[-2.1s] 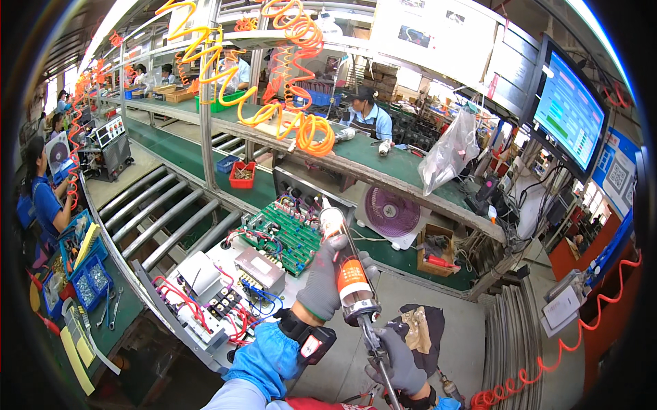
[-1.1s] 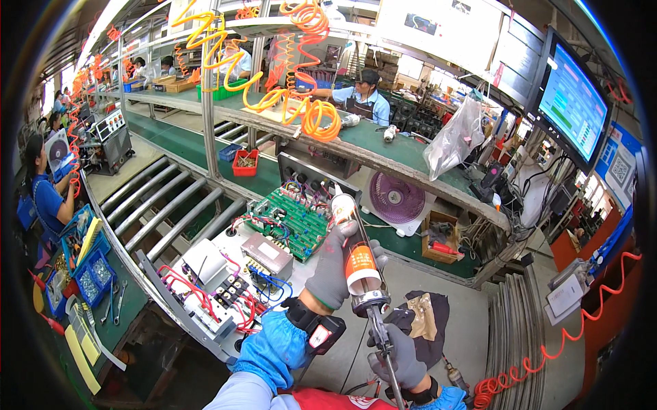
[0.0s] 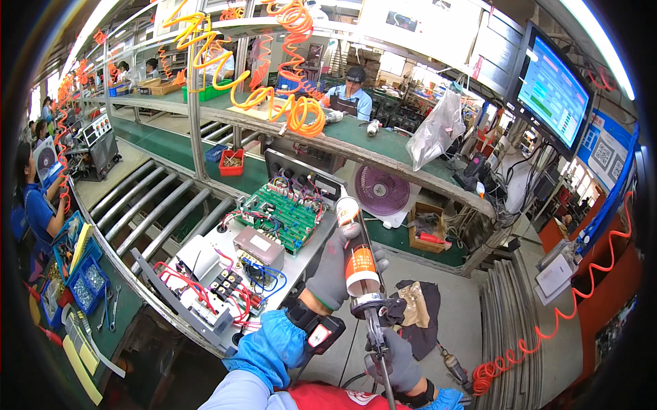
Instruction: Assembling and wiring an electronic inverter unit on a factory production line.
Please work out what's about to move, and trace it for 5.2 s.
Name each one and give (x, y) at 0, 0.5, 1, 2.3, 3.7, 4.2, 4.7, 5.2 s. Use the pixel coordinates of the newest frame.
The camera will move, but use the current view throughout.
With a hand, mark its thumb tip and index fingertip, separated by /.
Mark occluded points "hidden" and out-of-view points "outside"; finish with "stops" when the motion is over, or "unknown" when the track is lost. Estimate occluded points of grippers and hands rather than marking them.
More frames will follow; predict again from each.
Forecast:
caulking gun with sealant cartridge: (364, 289) (361, 290) (361, 288) (367, 288) (363, 277) (365, 280) (374, 285) (378, 287)
right hand: (359, 359)/(370, 337) (359, 356)/(368, 340) (359, 349)/(368, 342) (367, 351)/(372, 339) (363, 332)/(367, 320) (363, 339)/(368, 328) (366, 345)/(372, 335) (368, 348)/(374, 337)

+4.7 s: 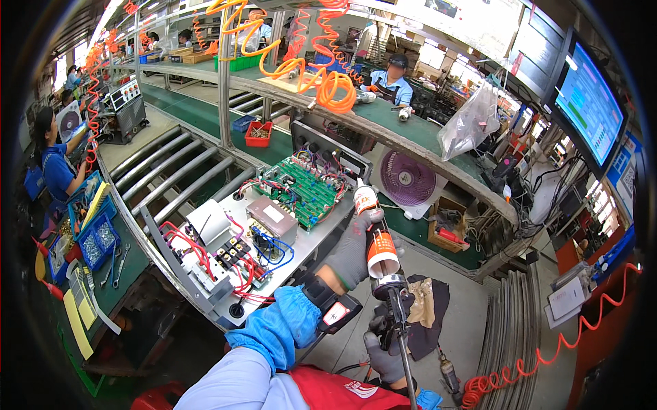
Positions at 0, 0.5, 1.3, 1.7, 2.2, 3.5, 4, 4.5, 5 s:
caulking gun with sealant cartridge: (386, 275) (389, 277) (386, 278) (385, 277) (384, 273) (429, 353) stops
red squeeze bottle with nozzle: hidden hidden hidden hidden hidden (387, 352) (397, 360) (286, 311) (344, 290)
left hand: (378, 211)/(384, 225) (382, 216)/(386, 229) (380, 217)/(385, 232) (378, 218)/(384, 233) (374, 217)/(378, 226) (286, 357)/(285, 356) (154, 241)/(159, 238) (187, 212)/(195, 217) (191, 277)/(194, 275)
right hand: (366, 335)/(374, 326) (367, 339)/(375, 329) (365, 340)/(373, 331) (363, 337)/(371, 328) (373, 341)/(387, 319) (412, 391)/(420, 394) (373, 331)/(393, 322) (254, 311)/(319, 293) (319, 296)/(370, 288)

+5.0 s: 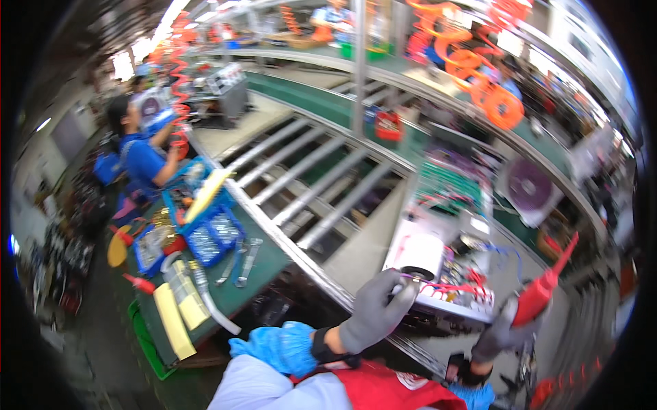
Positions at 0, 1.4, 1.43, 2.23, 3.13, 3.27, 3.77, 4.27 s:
open inverter unit with green circuit board: (452, 234) (450, 257) stops
red squeeze bottle with nozzle: (537, 294) (422, 334) (422, 334) (422, 325) (418, 326) (419, 321) stops
left hand: (415, 293)/(408, 289) (390, 157)/(399, 141) (391, 156)/(401, 143) (399, 163)/(405, 147) stops
right hand: (515, 300)/(547, 292) (416, 344)/(435, 341) (417, 343)/(436, 340) (420, 334)/(437, 330) (417, 336)/(435, 332) (418, 331)/(436, 326) stops

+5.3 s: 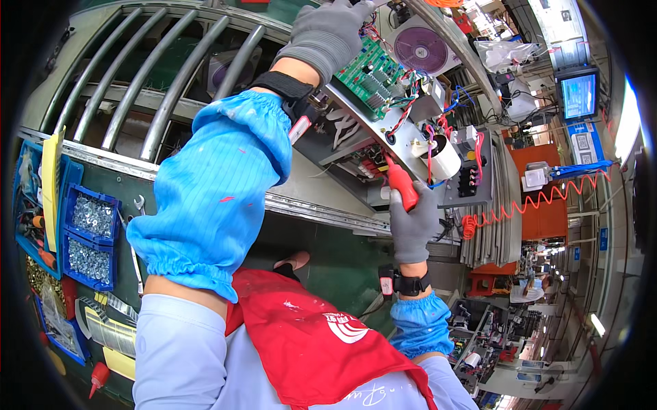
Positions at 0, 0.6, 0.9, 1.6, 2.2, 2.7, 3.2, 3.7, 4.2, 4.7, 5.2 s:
open inverter unit with green circuit board: (394, 126) (394, 127) (394, 127) (394, 121) (394, 115) (395, 114) (390, 108) (390, 106) (390, 104) (389, 100) (415, 112)
red squeeze bottle with nozzle: (401, 184) (403, 188) (411, 194) (344, 169) (330, 155) (330, 153) (316, 117) (314, 117) (294, 127) (281, 129) (361, 248)
left hand: (351, 24)/(360, 8) (355, 26)/(361, 9) (354, 27)/(362, 9) (342, 26)/(367, 7) (340, 24)/(367, 8) (343, 25)/(368, 8) (341, 25)/(371, 7) (343, 26)/(371, 10) (340, 28)/(371, 11) (339, 25)/(368, 8) (328, 34)/(356, 13)
right hand: (396, 193)/(416, 184) (399, 195)/(419, 187) (407, 204)/(426, 194) (340, 182)/(358, 165) (325, 166)/(338, 152) (326, 164)/(338, 149) (312, 128)/(326, 113) (309, 127)/(322, 111) (292, 139)/(302, 119) (279, 142)/(288, 123) (367, 250)/(371, 244)

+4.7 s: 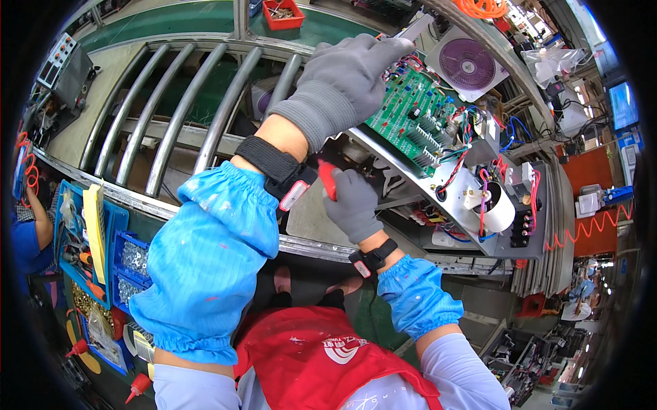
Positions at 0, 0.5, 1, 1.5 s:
open inverter unit with green circuit board: (439, 163) (469, 165) (413, 146) (400, 150)
red squeeze bottle with nozzle: (327, 178) (408, 294) (489, 255) (481, 241)
left hand: (375, 70)/(406, 44) (365, 81)/(393, 52) (296, 68)/(308, 25) (310, 78)/(311, 30)
right hand: (327, 191)/(334, 172) (414, 298)/(419, 289) (494, 259)/(491, 259) (457, 248)/(480, 249)

